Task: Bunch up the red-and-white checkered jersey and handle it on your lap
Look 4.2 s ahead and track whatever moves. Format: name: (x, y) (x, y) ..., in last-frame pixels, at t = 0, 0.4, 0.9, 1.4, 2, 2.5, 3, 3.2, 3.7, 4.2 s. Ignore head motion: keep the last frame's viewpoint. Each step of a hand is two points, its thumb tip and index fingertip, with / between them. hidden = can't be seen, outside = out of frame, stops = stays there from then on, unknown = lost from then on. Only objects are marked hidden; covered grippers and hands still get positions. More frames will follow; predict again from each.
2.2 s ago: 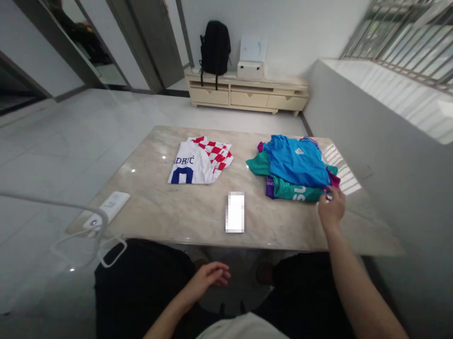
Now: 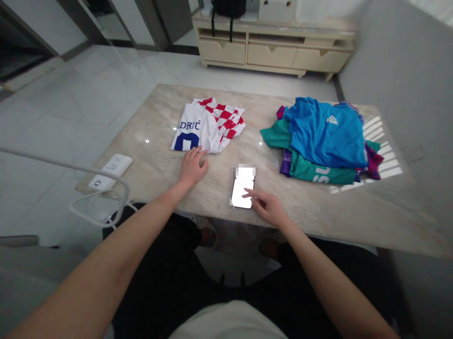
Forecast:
red-and-white checkered jersey: (208, 126) (208, 126) (208, 126) (208, 126) (206, 133) (201, 173) (201, 170) (202, 169) (194, 210) (196, 210)
left hand: (207, 160)/(207, 151) (207, 160)/(207, 151) (207, 160)/(207, 151) (203, 159)/(205, 150) (196, 163)/(201, 155) (198, 176)/(194, 160) (195, 181)/(200, 170) (194, 179)/(198, 170) (189, 207)/(185, 209) (192, 205)/(186, 210)
right hand: (252, 200)/(244, 190) (255, 195)/(248, 187) (261, 193)/(254, 189) (264, 190)/(259, 191) (276, 175)/(268, 174) (274, 182)/(267, 180) (272, 183)/(265, 182) (271, 183)/(264, 182) (269, 186)/(262, 184) (253, 197)/(248, 185)

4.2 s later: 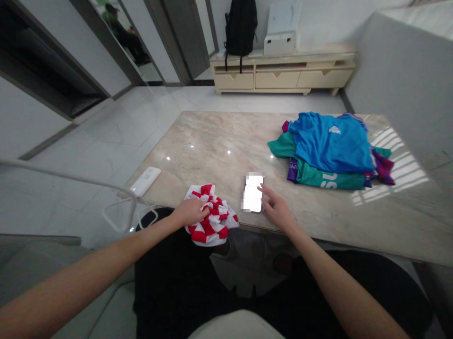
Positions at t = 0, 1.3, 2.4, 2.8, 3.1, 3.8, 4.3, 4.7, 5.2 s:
right hand: (262, 200)/(257, 190) (265, 199)/(261, 202) (265, 200)/(261, 202) (265, 201)/(261, 204) (265, 200)/(260, 204) (265, 201)/(261, 205) (265, 201)/(261, 204) (266, 201)/(260, 203) (262, 201)/(257, 205)

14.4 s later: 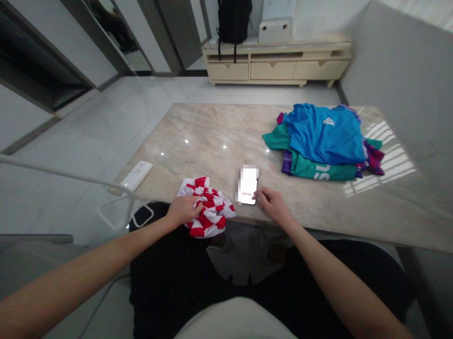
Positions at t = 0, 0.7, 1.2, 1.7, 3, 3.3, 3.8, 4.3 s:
red-and-white checkered jersey: (207, 207) (207, 207) (207, 207) (207, 207) (238, 261) (233, 278) (218, 285) (224, 283)
left hand: (202, 202)/(198, 207) (202, 202)/(199, 206) (202, 203)/(199, 206) (202, 204)/(200, 208) (232, 286)/(233, 288) (219, 237)/(225, 236) (236, 197)/(248, 186) (221, 245)/(241, 241)
right hand: (259, 194)/(254, 198) (259, 193)/(253, 198) (259, 193)/(254, 197) (254, 195)/(249, 199) (239, 281)/(229, 281) (235, 310)/(231, 309) (222, 299)/(220, 300) (235, 289)/(227, 291)

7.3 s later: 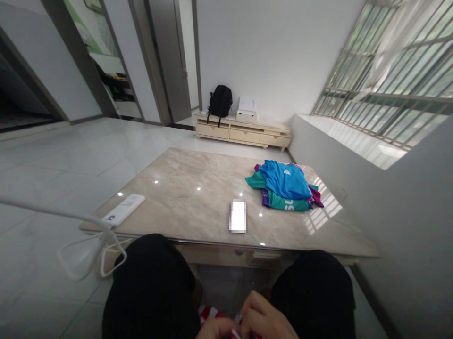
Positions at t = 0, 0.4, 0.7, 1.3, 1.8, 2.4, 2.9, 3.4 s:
red-and-white checkered jersey: (216, 316) (249, 311) (249, 303) (253, 303) (239, 300) (240, 313) (245, 311) (243, 309)
right hand: outside (276, 315)/(284, 325) (294, 288)/(293, 273) (304, 277)/(302, 274) (253, 295)/(251, 295) (250, 302)/(248, 302) (251, 296)/(255, 293) (261, 281)/(264, 277)

